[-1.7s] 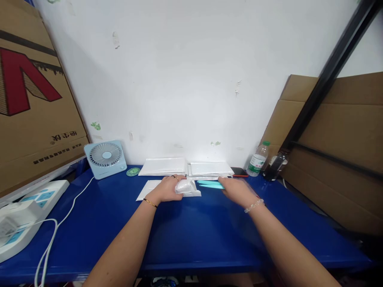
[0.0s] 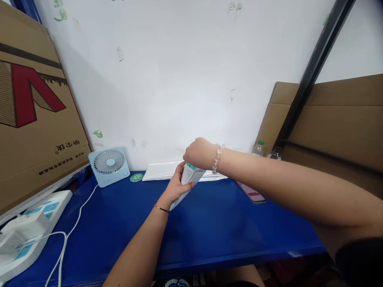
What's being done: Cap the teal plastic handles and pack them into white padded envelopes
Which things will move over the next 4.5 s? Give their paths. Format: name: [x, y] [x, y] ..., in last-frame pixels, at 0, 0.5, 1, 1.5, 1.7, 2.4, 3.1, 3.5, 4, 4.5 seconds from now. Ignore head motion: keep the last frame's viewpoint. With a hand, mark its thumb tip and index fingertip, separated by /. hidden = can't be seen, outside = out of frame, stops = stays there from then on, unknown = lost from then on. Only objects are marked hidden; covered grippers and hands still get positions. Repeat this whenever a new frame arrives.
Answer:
white padded envelope: [187, 180] [181, 182] [205, 187] [188, 179] [174, 153] [207, 169] [209, 170] stops
white padded envelope: [162, 170] [162, 170] [162, 170] [162, 170] [162, 170] [165, 167] [188, 180] [175, 175] [159, 173] [134, 206]
left hand: [194, 183]/[188, 163] [186, 179]/[183, 160] [196, 177]/[198, 172] [174, 166]/[170, 159] [151, 164]/[143, 159] [173, 174]/[168, 170] [179, 168]/[171, 163] [170, 156]/[162, 148] [176, 170]/[169, 147] [183, 195]/[181, 194]
right hand: [193, 160]/[193, 163] [201, 162]/[197, 158] [196, 156]/[197, 152] [192, 156]/[201, 161] [190, 142]/[189, 148] [219, 172]/[212, 168] [209, 201]/[204, 182] [202, 202]/[198, 187] [203, 203]/[198, 190] [209, 192]/[205, 190]

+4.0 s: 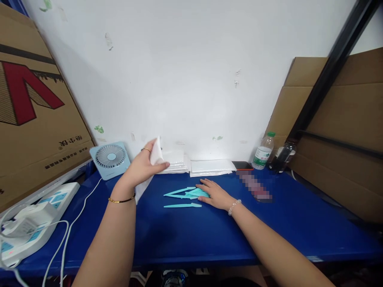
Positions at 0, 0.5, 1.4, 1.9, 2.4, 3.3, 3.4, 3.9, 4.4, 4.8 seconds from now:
white padded envelope: [148, 169] [129, 200] stops
left hand: [166, 167]/[161, 142] [180, 191]/[179, 189] [198, 193]/[196, 195] [193, 186]/[192, 187] [198, 196]/[196, 193] [198, 195]/[196, 193] [201, 200]/[200, 198] [191, 183]/[190, 183] [183, 179]/[183, 182] [201, 201]/[199, 198]
right hand: [200, 199]/[196, 185] [207, 189]/[203, 186] [209, 190]/[208, 189] [213, 185]/[215, 187] [216, 192]/[216, 189] [215, 199]/[215, 196] [213, 202]/[214, 199] [216, 187]/[218, 188] [217, 184]/[221, 185] [217, 188]/[218, 189]

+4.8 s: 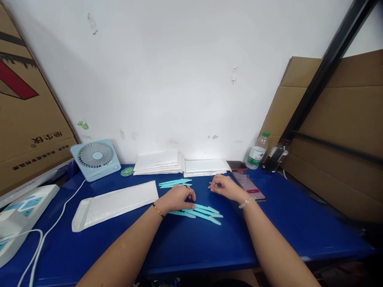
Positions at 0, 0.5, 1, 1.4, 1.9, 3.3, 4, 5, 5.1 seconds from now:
left hand: [194, 204]/[193, 201] [183, 185]/[181, 187] [192, 204]/[191, 203] [182, 188]/[180, 190] [192, 218]/[190, 210] [180, 184]/[178, 185] [174, 206]/[173, 202] [189, 204]/[189, 206] [189, 200]/[187, 203]
right hand: [212, 189]/[213, 190] [212, 185]/[214, 190] [214, 184]/[212, 186] [212, 187]/[213, 191] [215, 183]/[215, 185] [212, 180]/[212, 183] [211, 183]/[210, 185] [200, 202]/[199, 202] [202, 198]/[202, 199]

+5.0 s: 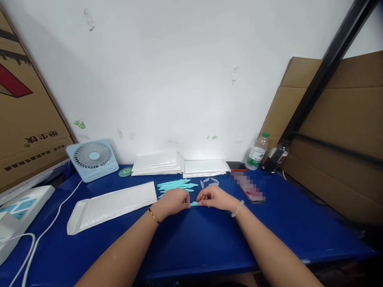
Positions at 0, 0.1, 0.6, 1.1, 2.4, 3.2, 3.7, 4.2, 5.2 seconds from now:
teal plastic handle: [187, 206] [186, 202] [188, 186] [188, 186] [191, 213] stops
teal plastic handle: hidden hidden hidden hidden hidden [187, 191] [191, 202] [189, 207] [189, 207]
small clear plastic cap: hidden [201, 199] [213, 176] [207, 179] [207, 205] stops
left hand: [188, 206]/[188, 208] [188, 202]/[186, 204] [190, 186]/[189, 188] [191, 184]/[193, 191] [181, 190]/[182, 190] [189, 191]/[188, 193] [197, 202]/[196, 203] [186, 188]/[186, 186] [194, 191]/[194, 191]
right hand: [200, 204]/[198, 203] [201, 199]/[201, 200] [214, 177]/[213, 176] [210, 178]/[208, 177] [221, 186]/[219, 187] [205, 191]/[204, 191] [205, 202]/[203, 202] [205, 186]/[203, 188] [203, 189]/[199, 188]

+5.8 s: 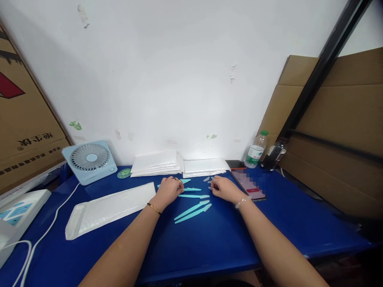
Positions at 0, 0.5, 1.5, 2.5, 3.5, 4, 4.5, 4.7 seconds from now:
teal plastic handle: [178, 183] [190, 181] [195, 204] stops
teal plastic handle: hidden hidden [190, 190] [193, 194] [191, 200] stops
teal plastic handle: hidden hidden hidden hidden [172, 195] [187, 191] [192, 193] [192, 194]
left hand: [183, 189]/[181, 192] [185, 181]/[183, 185] [191, 191]/[188, 196] [195, 194]/[194, 197] [183, 184]/[180, 187] [193, 187]/[192, 194] [195, 190]/[196, 191] [183, 186]/[184, 183]
right hand: [214, 189]/[213, 191] [210, 177]/[207, 177] [221, 184]/[221, 185] [204, 191]/[201, 192] [212, 179]/[212, 182] [205, 184]/[202, 183] [203, 192]/[198, 194] [213, 184]/[208, 183]

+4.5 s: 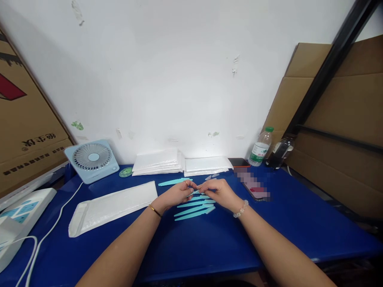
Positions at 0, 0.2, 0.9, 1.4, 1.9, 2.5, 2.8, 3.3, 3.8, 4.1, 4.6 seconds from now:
teal plastic handle: hidden [179, 181] [181, 178] [189, 180] [190, 181] [191, 190] stops
teal plastic handle: hidden hidden hidden hidden hidden [180, 184] [180, 186] [188, 181] [190, 183] [184, 182] hidden
left hand: [196, 189]/[197, 190] [184, 185]/[185, 182] [180, 179]/[179, 180] [184, 181]/[183, 183] [185, 182]/[184, 184] [183, 186]/[182, 182] [178, 183]/[178, 186] [188, 181]/[186, 185] [191, 183]/[188, 186] [183, 182]/[183, 179] [181, 188]/[181, 191]
right hand: [204, 191]/[199, 193] [215, 183]/[209, 182] [213, 188]/[211, 186] [214, 191]/[213, 190] [209, 180]/[205, 179] [213, 182]/[208, 181] [211, 181]/[209, 181] [211, 175]/[213, 174] [204, 177]/[207, 177] [212, 174]/[210, 172] [217, 182]/[215, 182]

